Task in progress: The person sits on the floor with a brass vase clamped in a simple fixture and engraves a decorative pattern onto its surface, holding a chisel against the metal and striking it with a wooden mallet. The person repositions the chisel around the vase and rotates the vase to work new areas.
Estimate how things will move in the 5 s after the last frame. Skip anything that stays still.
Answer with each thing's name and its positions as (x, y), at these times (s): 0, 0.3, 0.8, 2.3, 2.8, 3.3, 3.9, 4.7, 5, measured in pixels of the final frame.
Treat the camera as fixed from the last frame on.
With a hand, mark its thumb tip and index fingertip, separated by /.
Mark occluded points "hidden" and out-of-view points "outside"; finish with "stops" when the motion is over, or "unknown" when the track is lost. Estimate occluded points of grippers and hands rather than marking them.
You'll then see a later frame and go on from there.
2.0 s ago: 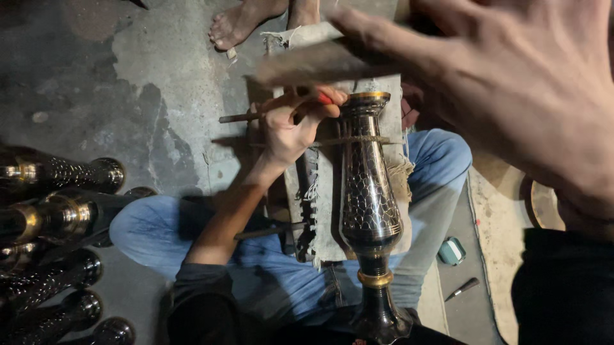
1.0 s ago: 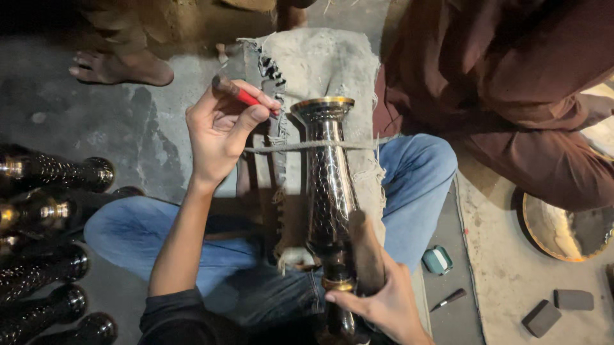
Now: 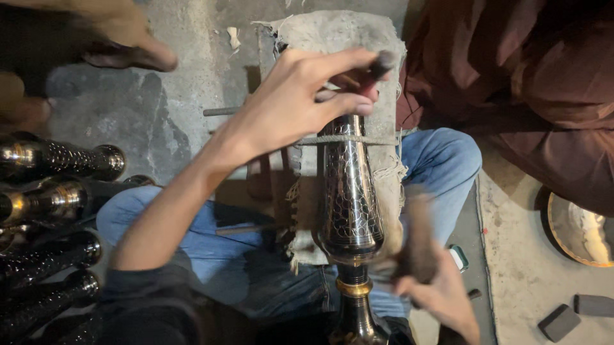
red-handled chisel: (369, 79) (404, 100) (414, 117) (410, 112) (405, 114) (393, 109) (391, 116) (392, 125) (394, 114)
wooden mallet stick: (419, 238) (459, 208) (493, 135) (498, 140) (526, 148) (536, 147) (489, 150) (456, 156) (519, 157)
left hand: (374, 107)/(388, 55) (381, 116)/(413, 86) (387, 119)/(419, 103) (379, 107)/(416, 96) (379, 95)/(405, 96) (367, 92)/(408, 92) (362, 90)/(406, 97) (371, 102)/(398, 112) (360, 103)/(390, 98)
right hand: (392, 291)/(398, 245) (419, 205)/(437, 197) (437, 160)/(457, 153) (445, 152)/(490, 138) (472, 138)/(539, 129) (470, 138)/(531, 116) (445, 144)/(496, 127) (430, 158)/(449, 150) (483, 140)/(530, 124)

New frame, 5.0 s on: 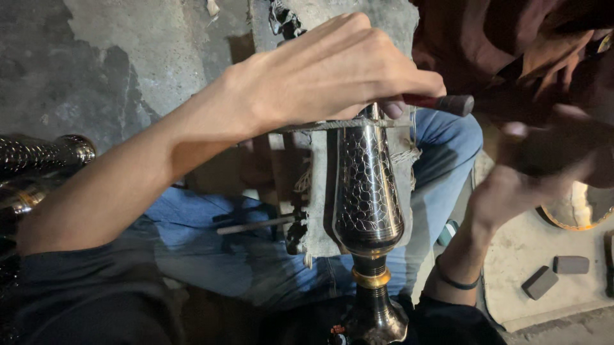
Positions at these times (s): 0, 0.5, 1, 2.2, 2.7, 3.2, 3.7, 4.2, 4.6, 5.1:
red-handled chisel: (425, 102) (416, 107) (409, 107) (396, 122) (374, 111) (309, 62) (309, 50) (296, 47) (321, 47) (429, 88)
wooden mallet stick: (552, 146) (558, 136) (575, 153) (579, 185) outside (416, 254) (394, 260) (404, 247) (407, 241) (470, 163)
left hand: (384, 88)/(421, 82) (384, 86)/(424, 92) (371, 86)/(427, 87) (371, 107)/(397, 109) (360, 109)/(389, 96) (315, 79)/(319, 54) (328, 74)/(321, 49) (316, 69)/(308, 52) (335, 73)/(338, 47) (405, 100)/(449, 72)
right hand: (511, 126)/(568, 109) (543, 133)/(564, 120) (537, 140)/(609, 129) (529, 130)/(587, 124) (533, 141)/(587, 117) (393, 268)/(418, 263) (360, 306)/(381, 260) (367, 302)/(376, 267) (379, 298)/(382, 259) (429, 180)/(443, 173)

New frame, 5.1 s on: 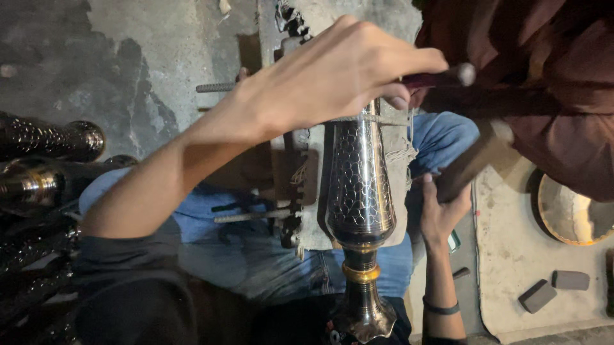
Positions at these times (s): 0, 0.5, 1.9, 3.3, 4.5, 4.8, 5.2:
red-handled chisel: (425, 80) (438, 103) (426, 97) (422, 107) (411, 101) (411, 97) (402, 85)
wooden mallet stick: (471, 162) (539, 167) (554, 172) (482, 133) (562, 158) (525, 114) (605, 167)
left hand: (402, 91)/(444, 64) (420, 81)/(453, 79) (389, 71)/(429, 76) (392, 81)/(430, 87) (380, 74)/(430, 84) (382, 84)/(420, 81) (377, 80)/(414, 72)
right hand: (429, 176)/(444, 170) (476, 153)/(501, 155) (485, 154)/(551, 143) (473, 151)/(493, 134) (533, 146)/(580, 150) (496, 139)/(524, 128) (539, 120)/(578, 112)

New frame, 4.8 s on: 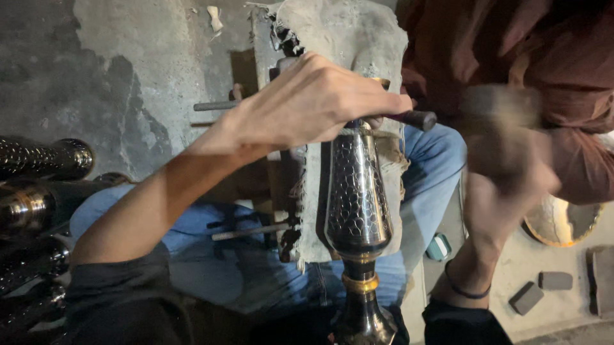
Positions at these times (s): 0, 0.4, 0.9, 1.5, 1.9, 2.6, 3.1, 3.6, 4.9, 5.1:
red-handled chisel: (398, 117) (389, 106) (382, 107) (388, 112) (390, 119) (382, 117) (366, 129) (354, 129) (431, 76) (430, 81)
wooden mallet stick: (500, 129) (572, 176) (513, 130) (528, 176) (463, 128) (489, 121) (476, 158) (431, 151) (550, 126) (552, 124)
left hand: (372, 105)/(406, 103) (367, 101)/(400, 95) (371, 114)/(395, 94) (354, 111)/(396, 104) (355, 107)/(394, 108) (362, 115)/(391, 105) (365, 118)/(385, 122) (348, 122)/(366, 115) (405, 88)/(444, 53) (407, 90)/(440, 59)
right hand: (476, 152)/(500, 142) (512, 136)/(545, 128) (456, 160)/(476, 142) (501, 152)/(553, 145) (466, 153)/(484, 134) (465, 148)/(487, 123) (471, 131)/(502, 118) (461, 163)/(459, 122) (493, 124)/(587, 98) (518, 117)/(586, 74)

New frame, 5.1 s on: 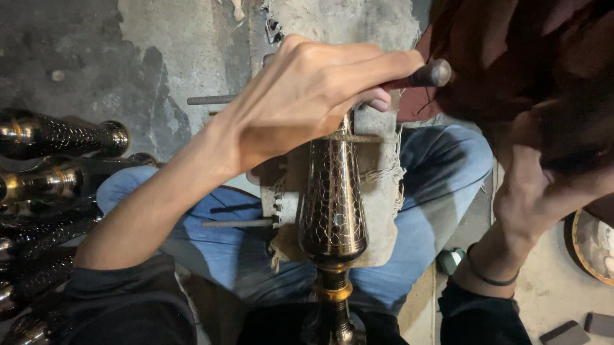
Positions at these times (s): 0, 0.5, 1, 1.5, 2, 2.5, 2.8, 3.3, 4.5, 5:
red-handled chisel: (401, 82) (395, 70) (402, 71) (414, 82) (415, 93) (400, 84) (388, 72) (379, 66) (403, 85) (377, 71)
wooden mallet stick: (574, 137) (569, 118) (556, 122) (502, 77) (554, 135) (491, 62) (518, 41) (569, 66) (528, 79) (456, 33)
left hand: (378, 91)/(411, 57) (380, 81)/(411, 45) (370, 83)/(407, 48) (378, 93)/(400, 67) (363, 77)/(423, 69) (360, 74)/(403, 67) (352, 81)/(388, 56) (350, 75)/(377, 43) (365, 71)/(420, 63) (357, 75)/(383, 53)
right hand: (524, 127)/outside (509, 124)/(584, 73) (507, 141)/(600, 124) (476, 140)/(541, 110) (502, 133)/(602, 115) (501, 115)/(562, 66) (518, 91)/(541, 12) (516, 96)/(588, 15) (483, 118)/(563, 65) (526, 104)/(541, 12)

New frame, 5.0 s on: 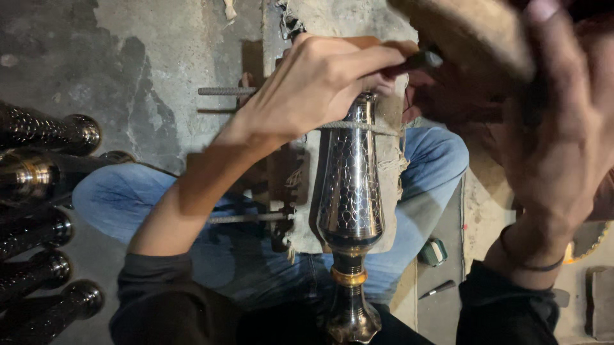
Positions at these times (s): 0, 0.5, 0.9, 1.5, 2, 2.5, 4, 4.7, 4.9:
red-handled chisel: (398, 68) (383, 57) (393, 64) (395, 68) (394, 73) (378, 77) (373, 70) (366, 70) hidden
wooden mallet stick: (475, 38) (514, 29) (531, 56) (470, 59) (578, 80) (440, 42) (402, 29) (562, 56) (436, 80)
left hand: (378, 72)/(406, 52) (368, 72)/(386, 34) (378, 80)/(402, 46) (384, 76)/(418, 43) (375, 82)/(407, 59) (371, 89)/(390, 64) (369, 86)/(389, 52) (356, 79)/(373, 54) (347, 84)/(349, 78)
right hand: (524, 99)/(554, 24) (532, 78)/(530, 5) (505, 99)/(524, 11) (480, 117)/(531, 58) (507, 100)/(559, 30) (504, 94)/(501, 34) (465, 70)/outside (480, 82)/(496, 22) (475, 86)/(492, 38)

